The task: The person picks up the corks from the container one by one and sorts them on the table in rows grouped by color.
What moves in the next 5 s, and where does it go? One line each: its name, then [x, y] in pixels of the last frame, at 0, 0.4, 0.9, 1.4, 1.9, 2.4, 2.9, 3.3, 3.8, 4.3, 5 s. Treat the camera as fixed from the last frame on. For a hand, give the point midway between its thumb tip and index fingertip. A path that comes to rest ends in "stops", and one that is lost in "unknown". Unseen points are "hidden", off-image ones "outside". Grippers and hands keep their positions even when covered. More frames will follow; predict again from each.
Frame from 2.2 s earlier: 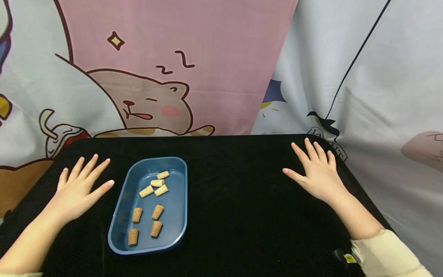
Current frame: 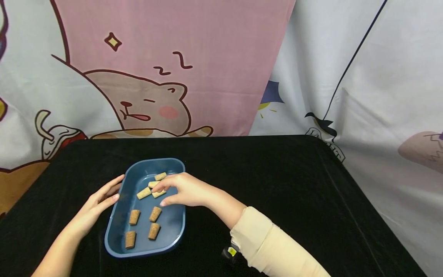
brown cork: [155, 214] [155, 214] [155, 214] [155, 214] [155, 212] [153, 206] [162, 191] [178, 179] [197, 169] [205, 176] [205, 181]
right hand: [161, 198] [158, 204] [158, 210] [159, 213] [158, 212] [157, 204] [168, 189] [184, 176] [201, 165] [208, 172] [207, 177]

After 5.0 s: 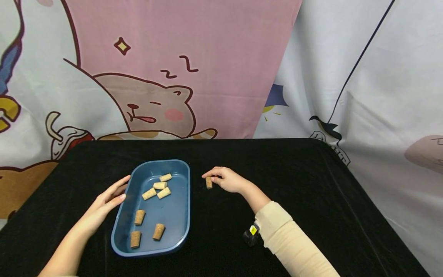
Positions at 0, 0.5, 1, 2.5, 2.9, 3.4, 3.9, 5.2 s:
brown cork: [159, 232] [159, 232] [159, 232] [159, 232] [159, 232] [158, 232] [156, 228] [183, 179]
right hand: [211, 178] [211, 175] [204, 170] [155, 227] [157, 232] [160, 235] [157, 232] [186, 181]

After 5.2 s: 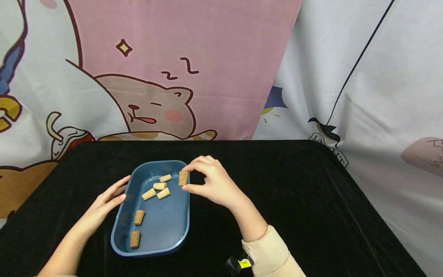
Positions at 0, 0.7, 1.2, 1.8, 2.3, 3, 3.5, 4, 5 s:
brown cork: [183, 178] [210, 168] [218, 172] [220, 179] stops
right hand: [187, 181] [214, 169] [222, 173] [224, 180] [224, 182] [207, 177] [181, 192] [154, 215] [140, 237]

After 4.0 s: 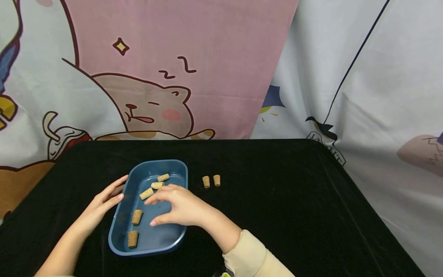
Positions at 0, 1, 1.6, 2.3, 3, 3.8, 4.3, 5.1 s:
brown cork: [133, 239] [133, 239] [133, 239] [133, 228] [144, 211] [191, 183] [216, 172] [228, 176]
right hand: [152, 214] [138, 237] [137, 243] [138, 231] [148, 212] [196, 186] [221, 175] [234, 177]

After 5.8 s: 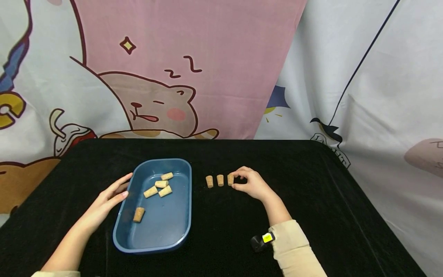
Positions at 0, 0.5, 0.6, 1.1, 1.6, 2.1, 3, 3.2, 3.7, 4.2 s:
right hand: [236, 181] [234, 173] [232, 171] [215, 171] [185, 185] [155, 202] [139, 213] [139, 214] [139, 216] [141, 212]

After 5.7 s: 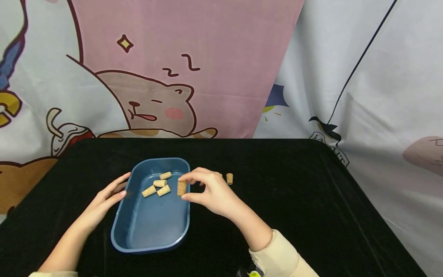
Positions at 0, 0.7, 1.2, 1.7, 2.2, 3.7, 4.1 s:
brown cork: [182, 188] [229, 169] [241, 169] [241, 175] stops
right hand: [185, 189] [233, 170] [245, 169] [246, 174] [245, 179] [194, 176] [176, 180]

